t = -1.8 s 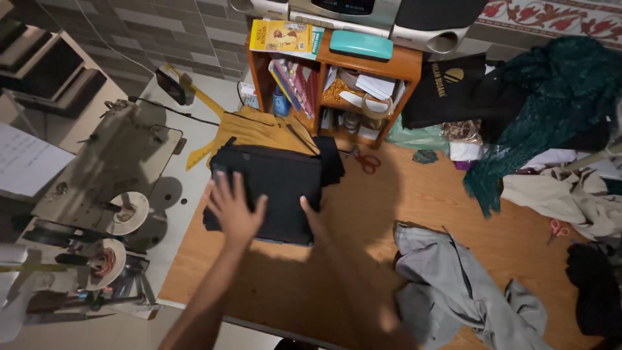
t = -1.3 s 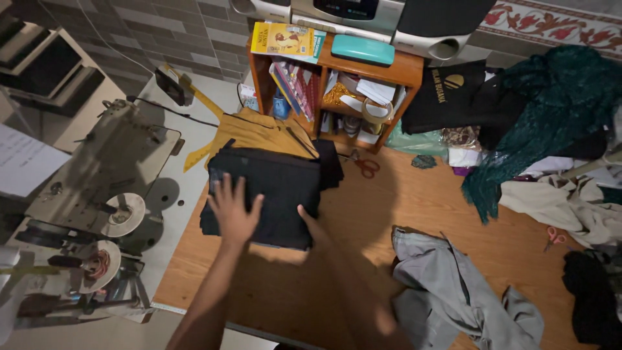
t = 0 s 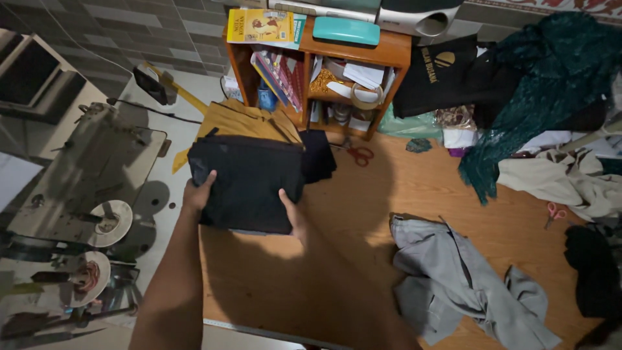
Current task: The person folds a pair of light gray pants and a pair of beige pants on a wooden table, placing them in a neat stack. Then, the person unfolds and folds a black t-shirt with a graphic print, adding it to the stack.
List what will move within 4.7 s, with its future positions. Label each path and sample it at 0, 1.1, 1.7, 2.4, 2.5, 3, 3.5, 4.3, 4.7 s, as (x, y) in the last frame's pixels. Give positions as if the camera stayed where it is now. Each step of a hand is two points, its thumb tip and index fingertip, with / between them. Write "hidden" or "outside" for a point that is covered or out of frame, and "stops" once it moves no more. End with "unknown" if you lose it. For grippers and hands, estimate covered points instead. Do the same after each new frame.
folded black garment stack: (247, 185) (258, 194) stops
light gray pants: (462, 280) (462, 280) (462, 280) (456, 284) (457, 285) (454, 285) (439, 281) (456, 293) (479, 263)
left hand: (215, 171)/(202, 177) (346, 268)/(347, 256) (382, 299)/(387, 284) (419, 305)/(429, 288) (423, 308)/(430, 289) (436, 311)/(443, 289) (451, 266)/(441, 227) (508, 336)/(513, 315) (529, 295)/(515, 264)
right hand: (285, 207)/(287, 210) (353, 273)/(352, 264) (437, 286)/(441, 276) (474, 305)/(487, 296) (474, 305)/(487, 296) (502, 314)/(532, 309) (490, 330)/(490, 322) (510, 290)/(508, 270) (588, 299)/(589, 274)

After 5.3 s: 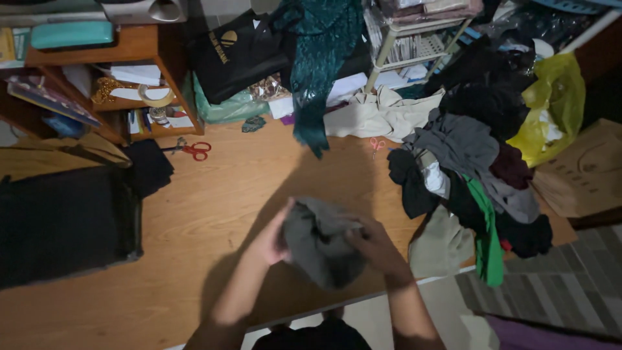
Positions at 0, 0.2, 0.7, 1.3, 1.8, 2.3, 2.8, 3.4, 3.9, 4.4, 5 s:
light gray pants: (323, 243) (338, 239) (341, 238) (316, 217) (338, 237) (307, 233) (307, 223) (307, 218) (309, 215) (320, 213) (315, 231)
left hand: (287, 207)/(310, 211) (294, 211)/(308, 204) (365, 253)/(370, 237) (359, 233)/(341, 216) (406, 286)/(400, 280) (206, 220)/(207, 220) (258, 203)/(264, 206) (297, 206)/(274, 197) (256, 202)/(259, 194) (286, 190)/(275, 190) (351, 227)/(345, 233)
right hand: (345, 234)/(337, 219) (382, 219)/(372, 212) (364, 233)/(365, 228) (319, 196)/(323, 196) (320, 192)/(327, 194) (366, 170)/(378, 174) (338, 186)/(335, 177) (306, 195)/(308, 188) (315, 183)/(318, 174) (356, 136)/(362, 132) (288, 287)/(288, 285)

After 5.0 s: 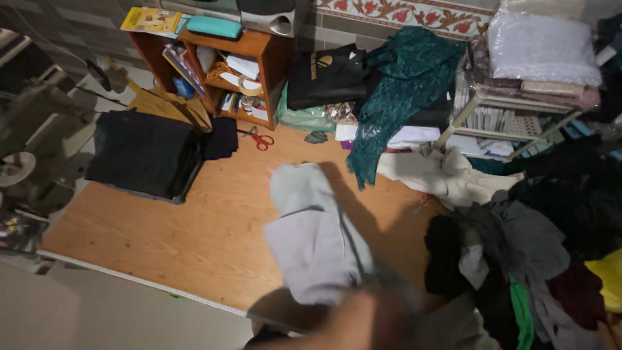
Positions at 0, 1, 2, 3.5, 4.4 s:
light gray pants: (316, 236) (304, 222) (316, 227) (315, 236) (342, 186)
left hand: (351, 249)/(344, 253) (314, 236)/(317, 224) (306, 244)/(305, 255) (297, 220)/(301, 204) (310, 224)/(305, 181)
right hand: (273, 275)/(274, 275) (324, 206)/(329, 186) (334, 209)/(328, 187) (338, 212)/(334, 206) (365, 134)/(361, 122)

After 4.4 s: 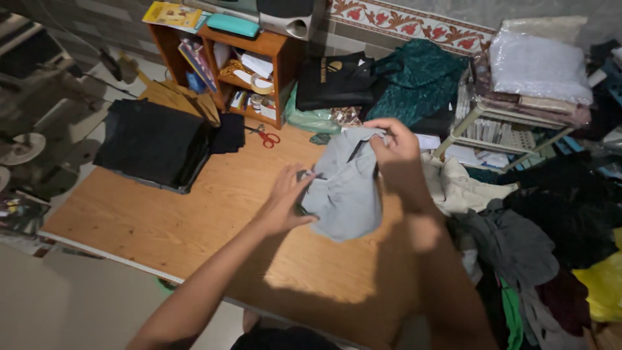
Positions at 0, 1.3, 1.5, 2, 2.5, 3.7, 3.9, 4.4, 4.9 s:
light gray pants: (345, 187) (301, 159) (284, 161) (312, 190) (312, 229) (257, 233) (253, 229) (271, 235) (303, 251)
left hand: (311, 222)/(310, 181) (222, 93)/(181, 86) (182, 68)/(142, 57) (329, 78)/(333, 63) (299, 249)/(298, 227) (209, 237)/(207, 243) (214, 228)/(206, 236) (214, 238)/(213, 233) (270, 258)/(272, 250)
right hand: (371, 139)/(368, 127) (407, 110)/(418, 98) (382, 130)/(399, 108) (372, 227)/(381, 214) (378, 300)/(384, 304) (227, 194)/(224, 175) (229, 196)/(228, 183) (253, 188)/(245, 186) (303, 201)/(294, 207)

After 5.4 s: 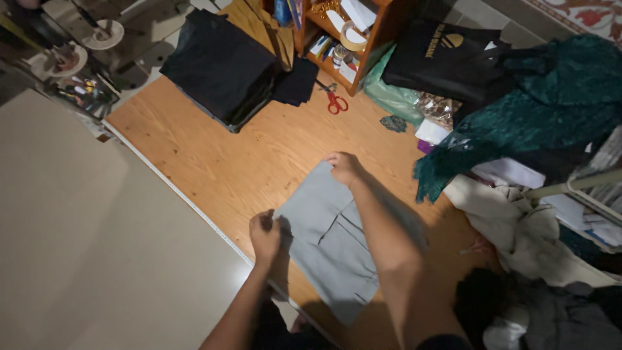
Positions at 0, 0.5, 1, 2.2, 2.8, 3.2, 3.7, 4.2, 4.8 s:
light gray pants: (332, 238) (331, 235) (307, 207) (310, 213) (307, 219) (249, 191) (183, 132) (177, 142) (177, 142)
left hand: (276, 221)/(271, 213) (280, 220)/(274, 215) (251, 190)/(249, 185) (278, 240)/(254, 227) (266, 230)/(252, 213) (199, 161)/(187, 148) (177, 129)/(160, 110) (256, 192)/(254, 162) (351, 290)/(363, 261)
right hand: (334, 171)/(325, 160) (324, 174)/(312, 152) (319, 152)/(317, 145) (307, 219)/(311, 192) (332, 226)/(355, 207) (260, 217)/(283, 192) (187, 159)/(208, 137) (259, 216)/(271, 201) (413, 309)/(426, 304)

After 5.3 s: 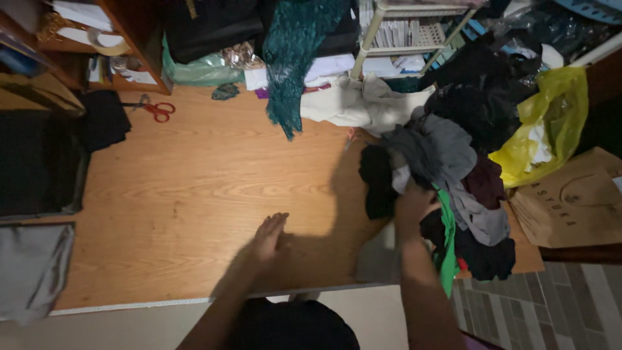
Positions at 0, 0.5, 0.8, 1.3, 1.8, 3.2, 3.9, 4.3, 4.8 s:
beige pants with white pocket lining: (384, 248) (381, 182) (277, 208) (266, 219) (260, 218) (259, 212) (261, 211) (233, 198) (210, 188)
small black garment: (377, 181) (331, 185) (265, 194) (167, 207) (305, 185) (453, 130) stops
left hand: (292, 242)/(286, 214) (264, 205)/(267, 194) (231, 202)/(230, 187) (151, 211)/(142, 183) (266, 204)/(249, 176) (224, 189)/(230, 159) (201, 196)/(204, 187) (197, 196)/(200, 175) (219, 222)/(220, 204)
right hand: (406, 191)/(414, 174) (355, 173)/(355, 170) (248, 251)/(244, 249) (304, 213)/(305, 213) (314, 194)/(325, 174) (253, 219)/(247, 210) (212, 210)/(208, 196) (220, 241)/(210, 232) (144, 163)/(134, 144)

